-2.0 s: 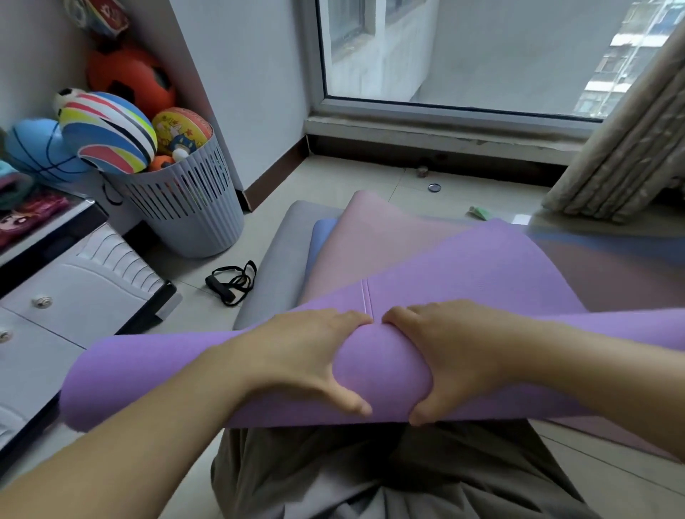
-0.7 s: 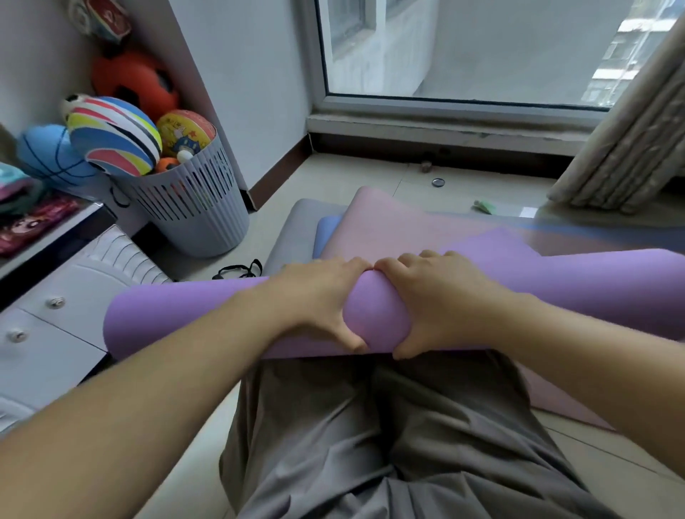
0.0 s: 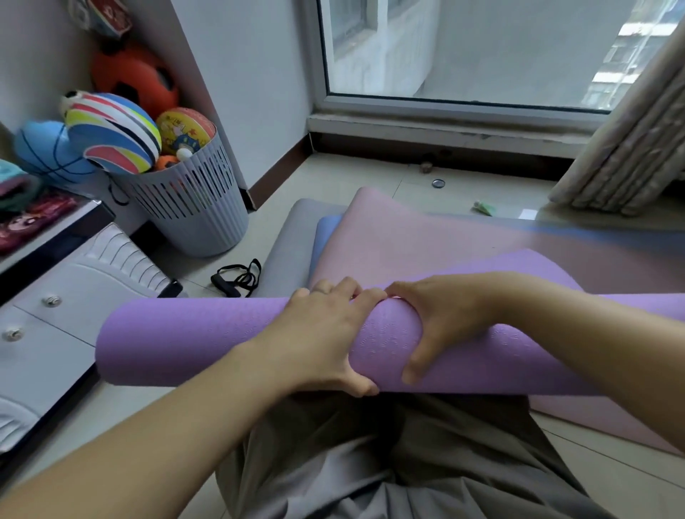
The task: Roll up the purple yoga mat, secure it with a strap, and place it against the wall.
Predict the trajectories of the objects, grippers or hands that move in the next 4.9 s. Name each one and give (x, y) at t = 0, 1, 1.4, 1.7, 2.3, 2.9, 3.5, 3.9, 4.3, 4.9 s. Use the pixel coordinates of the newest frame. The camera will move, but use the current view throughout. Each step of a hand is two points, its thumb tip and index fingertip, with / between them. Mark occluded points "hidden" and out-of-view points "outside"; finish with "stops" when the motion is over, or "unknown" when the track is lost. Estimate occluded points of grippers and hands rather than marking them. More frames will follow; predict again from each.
purple yoga mat: (383, 342) (388, 357) (384, 339) (382, 324) (390, 355) (390, 332) (394, 354) (387, 335) (377, 322) (380, 344)
left hand: (381, 386)/(390, 288) (376, 393)/(394, 301) (380, 381)/(379, 277) (374, 366)/(382, 267) (387, 410)/(401, 309) (384, 375)/(388, 274) (389, 422)/(400, 313) (394, 378)/(392, 292) (378, 375)/(377, 277) (368, 409)/(380, 300)
right hand: (396, 379)/(377, 302) (396, 407)/(378, 301) (388, 392)/(379, 285) (386, 372)/(382, 281) (410, 422)/(384, 330) (404, 394)/(389, 298) (416, 421)/(389, 341) (405, 414)/(386, 308) (388, 393)/(371, 279) (400, 423)/(381, 320)

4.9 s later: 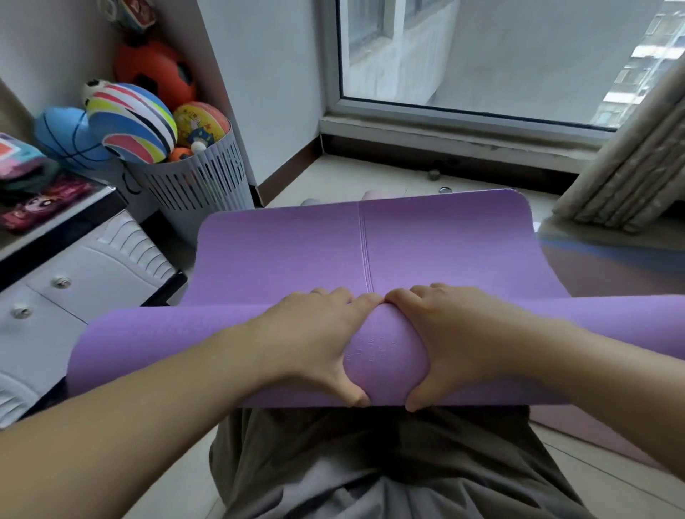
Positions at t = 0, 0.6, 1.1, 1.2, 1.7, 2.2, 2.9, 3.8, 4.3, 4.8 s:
purple yoga mat: (385, 337) (386, 315) (389, 332) (392, 346) (393, 335) (394, 318) (390, 334) (394, 352) (389, 327) (383, 304)
left hand: (371, 398)/(387, 295) (380, 364)/(387, 261) (377, 398)/(395, 270) (383, 401)/(401, 283) (388, 382)/(398, 283) (379, 364)/(394, 264) (375, 389)/(377, 281) (383, 402)/(385, 301) (385, 331)/(381, 262) (383, 325)/(374, 249)
right hand: (402, 413)/(387, 314) (397, 386)/(384, 277) (413, 403)/(375, 289) (413, 419)/(379, 313) (413, 408)/(393, 292) (412, 388)/(390, 271) (410, 368)/(380, 298) (407, 391)/(387, 309) (399, 379)/(381, 272) (388, 354)/(376, 257)

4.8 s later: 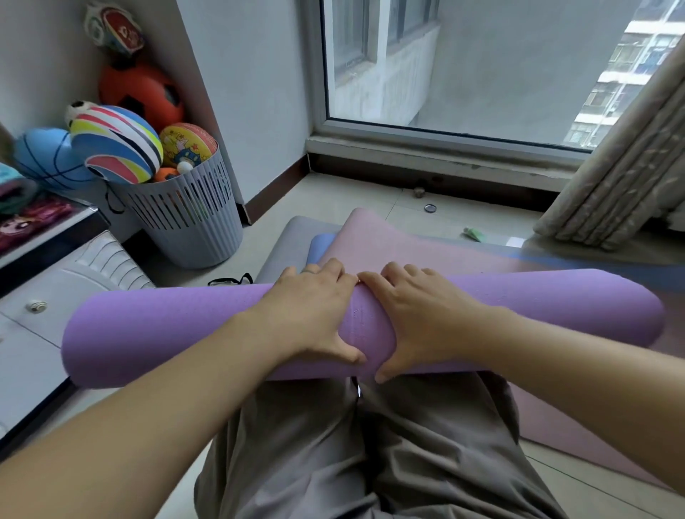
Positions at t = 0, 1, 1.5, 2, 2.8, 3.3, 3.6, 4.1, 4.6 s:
purple yoga mat: (369, 327) (360, 278) (343, 127) (399, 203) (459, 213) (484, 218) (497, 215) (500, 213) (484, 220)
left hand: (370, 349)/(359, 273) (352, 298)/(355, 291) (337, 190)/(330, 168) (363, 202)/(374, 219) (431, 197)/(428, 199) (458, 170)/(463, 189) (490, 80)/(487, 161) (514, 141)/(502, 163) (500, 159)/(486, 184)
right hand: (375, 379)/(361, 280) (372, 302)/(363, 234) (379, 160)/(387, 154) (440, 201)/(422, 224) (500, 206)/(494, 200) (594, 121)/(506, 186) (589, 116)/(519, 168) (533, 154)/(517, 165) (509, 175)/(494, 182)

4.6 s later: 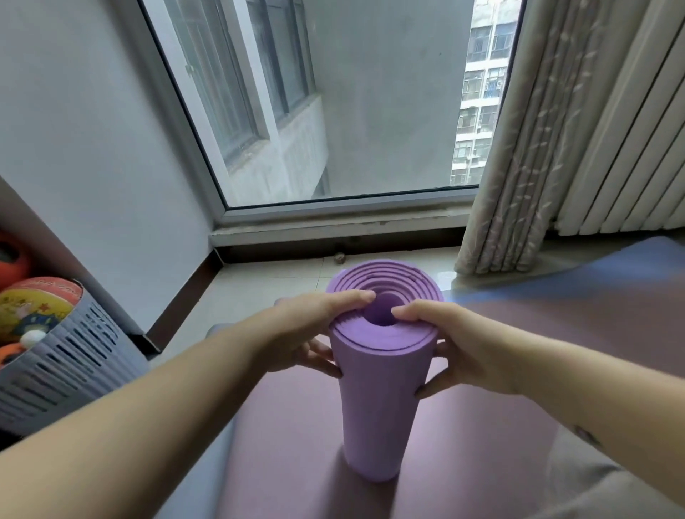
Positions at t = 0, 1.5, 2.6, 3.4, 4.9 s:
purple yoga mat: (382, 375) (362, 374) (345, 495) outside outside
left hand: (376, 298)/(374, 318) (331, 288)/(352, 306) (321, 451)/(327, 400) (250, 469)/(250, 438) (335, 444)/(313, 379)
right hand: (391, 317)/(381, 317) (339, 290)/(337, 290) (329, 442)/(322, 396) (325, 518)/(264, 429) (304, 459)/(315, 415)

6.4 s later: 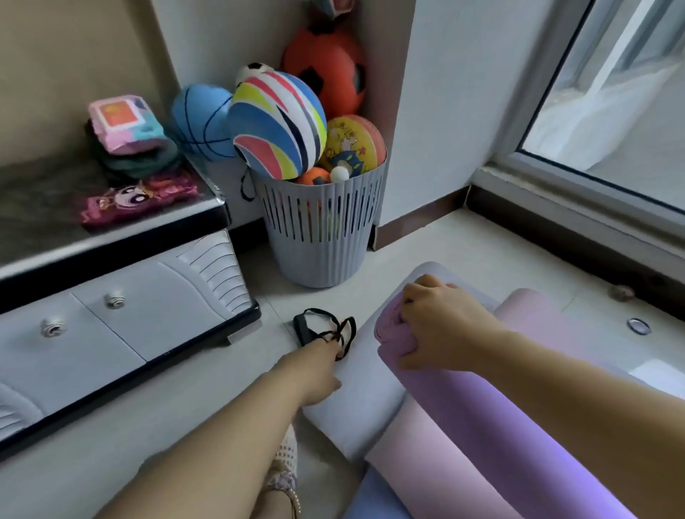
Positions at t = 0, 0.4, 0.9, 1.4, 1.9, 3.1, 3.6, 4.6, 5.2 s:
purple yoga mat: (498, 423) (435, 395) (441, 393) (442, 389) (479, 380) outside outside outside outside
wide black elastic strap: (303, 330) (303, 330) (306, 335) (304, 334) (340, 292) hidden hidden hidden hidden
left hand: (339, 374)/(342, 343) (317, 355)/(316, 353) (328, 351)/(317, 357) (328, 353)/(320, 349) (349, 283)/(352, 287) unknown
right hand: (394, 354)/(412, 334) (344, 338)/(361, 322) (342, 337)/(362, 318) (344, 337)/(363, 318) (384, 313)/(408, 301) unknown

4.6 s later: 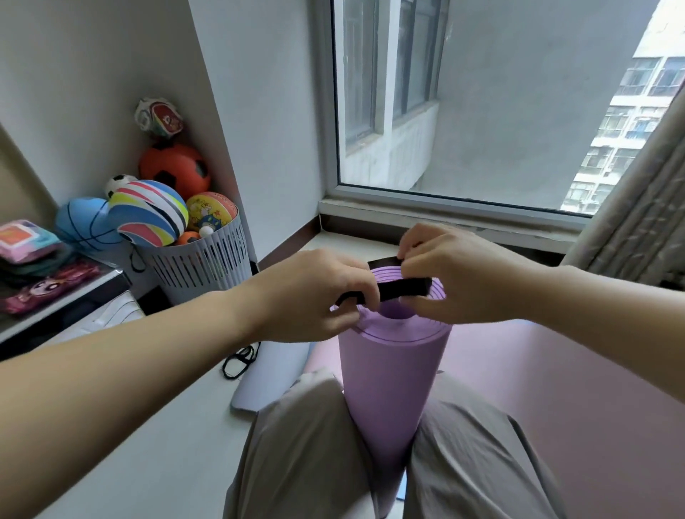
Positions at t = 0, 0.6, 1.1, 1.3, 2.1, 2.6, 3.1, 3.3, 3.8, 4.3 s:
wide black elastic strap: (391, 287) (380, 270) (377, 264) (365, 297) (395, 346) (388, 394) (382, 429) (384, 443) (383, 444) (386, 450)
left hand: (363, 306)/(374, 308) (352, 251)/(331, 287) (325, 272)/(332, 283) (305, 292)/(285, 306) (359, 338)/(349, 314) (342, 376)/(345, 347) (359, 422)/(347, 398) (359, 441)/(351, 410) (364, 430)/(346, 413) (370, 482)/(372, 450)
right hand: (400, 300)/(424, 299) (416, 253)/(450, 275) (413, 242)/(442, 265) (429, 301)/(425, 254) (436, 346)/(415, 292) (434, 390)/(414, 354) (412, 422)/(394, 375) (412, 439)/(396, 388) (409, 433)/(408, 397) (415, 435)/(415, 402)

